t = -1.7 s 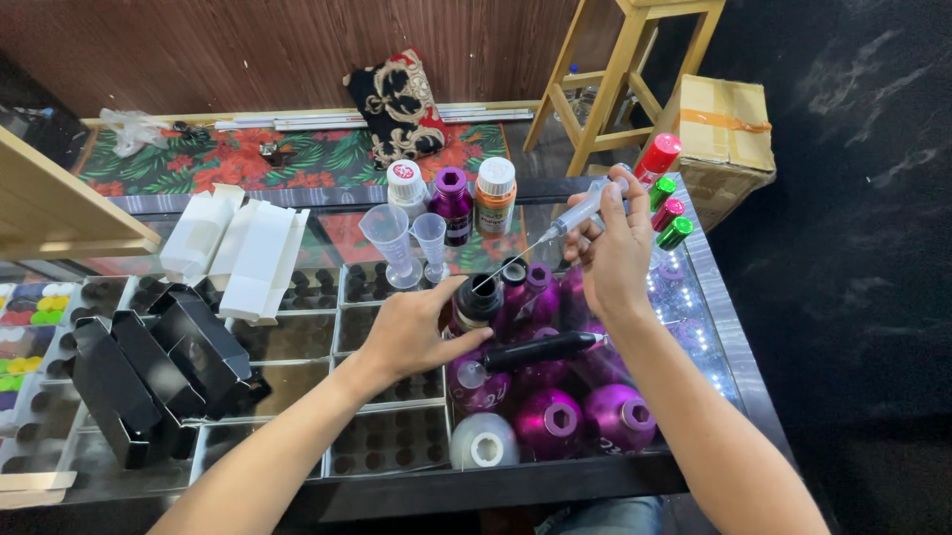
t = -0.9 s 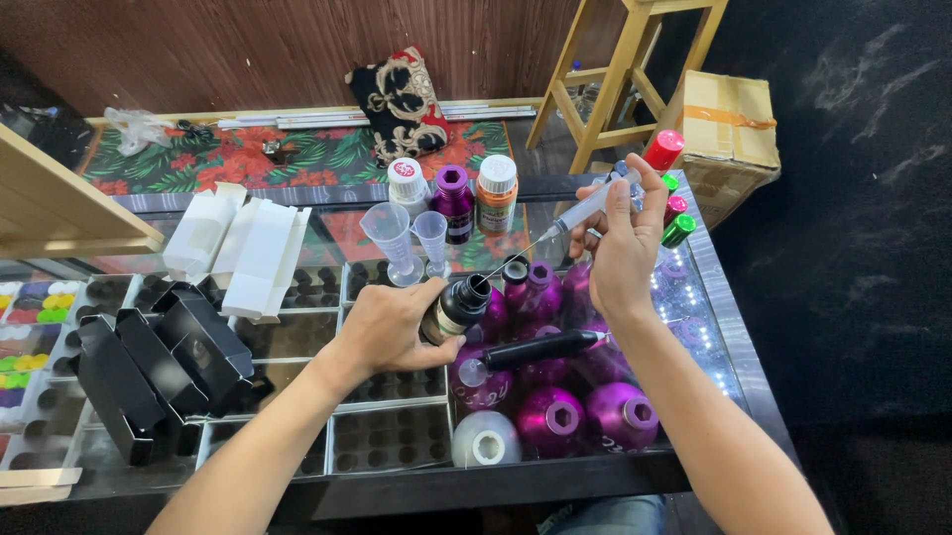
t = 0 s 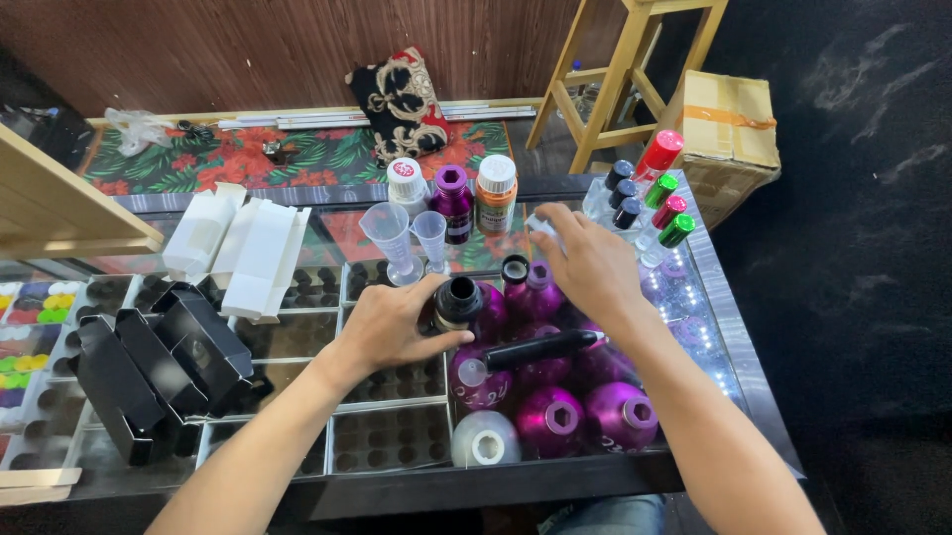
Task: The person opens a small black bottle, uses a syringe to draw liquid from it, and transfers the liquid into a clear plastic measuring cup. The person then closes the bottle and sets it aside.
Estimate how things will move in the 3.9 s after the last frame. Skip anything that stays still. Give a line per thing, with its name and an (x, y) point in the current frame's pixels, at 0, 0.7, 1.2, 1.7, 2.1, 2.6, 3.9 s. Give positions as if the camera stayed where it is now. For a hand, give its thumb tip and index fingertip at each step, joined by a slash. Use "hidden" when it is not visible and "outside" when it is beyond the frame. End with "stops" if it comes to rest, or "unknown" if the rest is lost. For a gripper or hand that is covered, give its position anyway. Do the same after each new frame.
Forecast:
clear syringe with long needle: (541, 229) (565, 309) stops
translucent inner bottle plug: (515, 267) (515, 267) (512, 266) (502, 264) (465, 283) stops
left hand: (466, 337)/(450, 288) (468, 338)/(453, 278) (469, 332)/(461, 272) (466, 329)/(465, 270) (474, 336)/(457, 280) (455, 294)/(470, 284) (464, 284)/(477, 287)
right hand: (531, 236)/(536, 217) (516, 264)/(532, 253) (511, 285)/(518, 279) (494, 268)/(504, 261) (467, 295)/(458, 286) (467, 292)/(454, 275) (472, 290)/(445, 279)

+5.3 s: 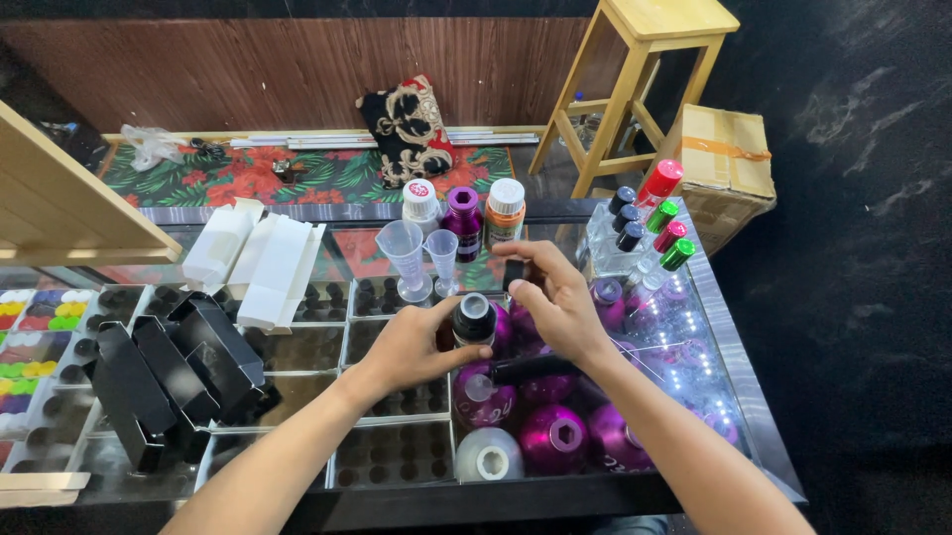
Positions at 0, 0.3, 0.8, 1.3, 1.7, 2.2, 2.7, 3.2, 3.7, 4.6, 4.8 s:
small black bottle: (473, 325) (470, 325) (470, 328) (470, 328) (471, 329) (470, 328) (471, 330) (471, 330) (470, 332) (492, 312) (533, 251)
black screw cap: (515, 273) (482, 297) (476, 310) (475, 309) (478, 308) (476, 309) (477, 311) (476, 312) (479, 314) (503, 287) (552, 233)
right hand: (512, 280)/(501, 251) (480, 318)/(493, 295) (471, 325)/(469, 294) (482, 320)/(470, 296) (476, 327)/(485, 305) (480, 328)/(481, 277) (482, 321)/(477, 271) (473, 328)/(468, 291) (464, 329)/(482, 295) (483, 302)/(491, 268) (539, 243)/(556, 211)

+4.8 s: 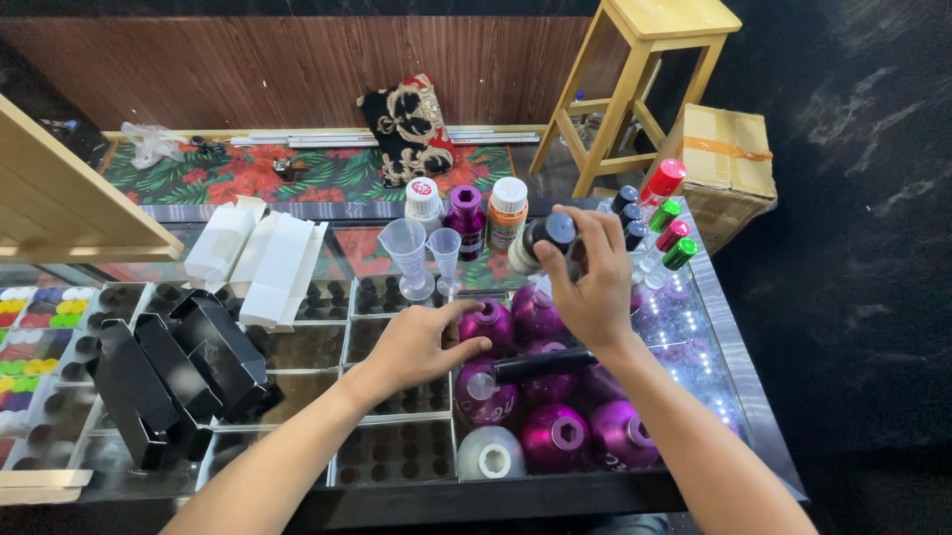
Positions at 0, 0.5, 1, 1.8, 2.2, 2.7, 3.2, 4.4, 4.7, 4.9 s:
small black bottle: (538, 247) (545, 246) (539, 215) stops
black screw cap: (558, 229) (557, 222) (545, 196) stops
large clear measuring cup: (408, 256) (408, 256) (408, 256) (408, 256) (403, 255) (425, 273) (440, 280) (455, 291) stops
small clear measuring cup: (445, 257) (445, 257) (445, 257) (445, 257) (445, 257) (464, 271) (501, 262) (535, 238) (527, 243) (522, 246)
left hand: (485, 342)/(478, 308) (481, 343)/(482, 327) (472, 334)/(451, 343) (424, 298)/(396, 276) (425, 291)/(404, 292) (447, 308)/(424, 305) (464, 313)/(444, 282) (465, 314)/(462, 268) stops
right hand: (542, 240)/(560, 208) (547, 234)/(569, 204) (529, 266)/(553, 276) (481, 303)/(491, 286) (459, 321)/(442, 288) (460, 312)/(472, 298) (478, 282)/(498, 242) (528, 250)/(533, 216) (528, 254)/(526, 226) (524, 252)/(521, 227)

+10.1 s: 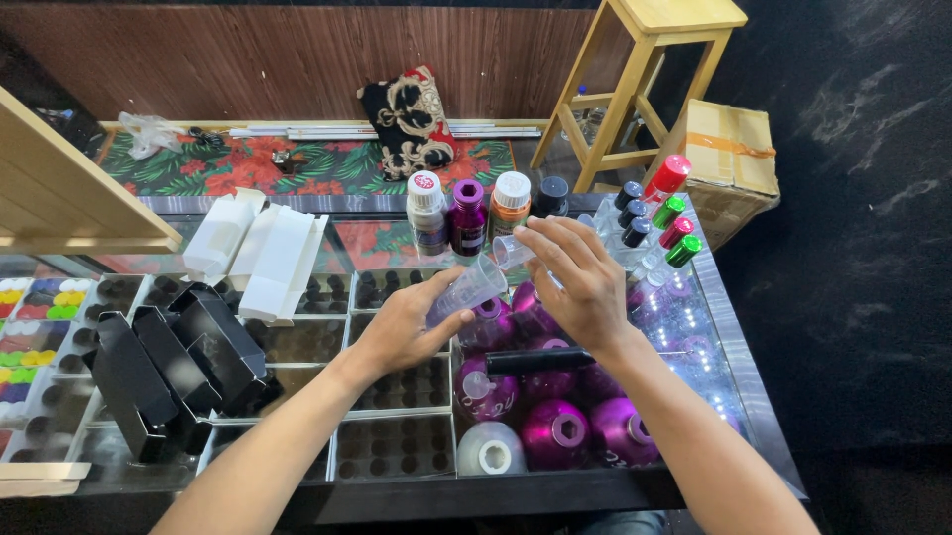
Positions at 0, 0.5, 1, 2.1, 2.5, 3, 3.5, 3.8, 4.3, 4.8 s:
left hand: (473, 314)/(468, 270) (472, 315)/(468, 272) (473, 313)/(470, 269) (473, 315)/(470, 271) (473, 312)/(470, 269) (473, 314)/(468, 271) (475, 314)/(468, 270) (474, 315)/(468, 271) (467, 308)/(449, 269) (476, 312)/(463, 266)
right hand: (533, 252)/(518, 233) (533, 252)/(518, 233) (532, 253)/(517, 235) (532, 254)/(512, 237) (532, 255)/(510, 241) (532, 257)/(508, 250) (530, 256)/(509, 249) (527, 257)/(512, 244) (513, 259)/(526, 228) (518, 263)/(523, 236)

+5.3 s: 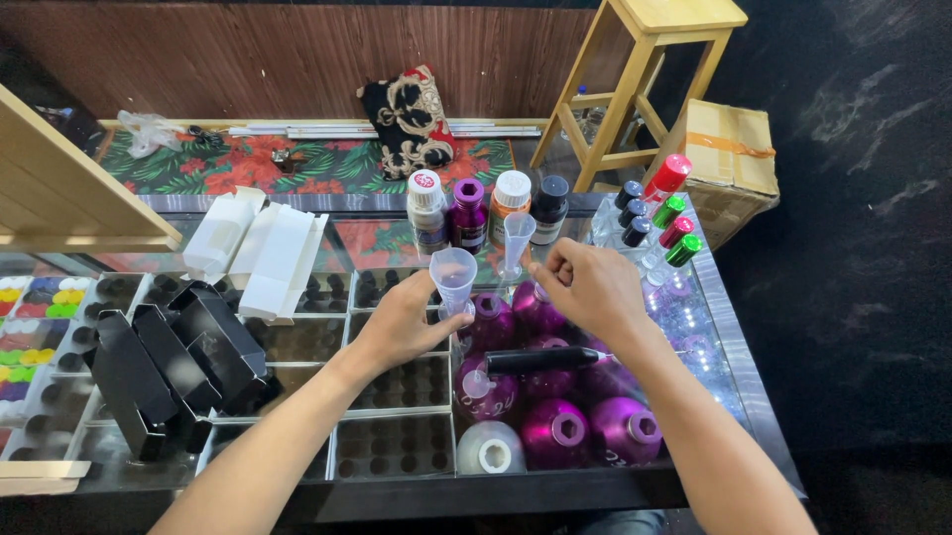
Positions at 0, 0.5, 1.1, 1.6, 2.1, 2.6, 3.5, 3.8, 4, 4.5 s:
large clear measuring cup: (454, 281) (453, 280) (453, 280) (449, 280) (448, 283) (444, 288) (467, 293) stops
black handheld electric mixer: (541, 360) (538, 359) (532, 305) (581, 247) (586, 240) (621, 221) (586, 239) (583, 242) stops
left hand: (476, 317)/(463, 274) (477, 318)/(466, 275) (479, 312)/(466, 273) (476, 314)/(452, 282) (474, 316)/(451, 284) (458, 310)/(456, 278) (475, 321)/(475, 271) stops
right hand: (535, 274)/(555, 277) (518, 396)/(514, 346) (516, 286)/(499, 296) (590, 207)/(559, 210) (619, 203)/(582, 200) (667, 212)/(637, 194) (613, 218)/(609, 200) (594, 222)/(602, 200) stops

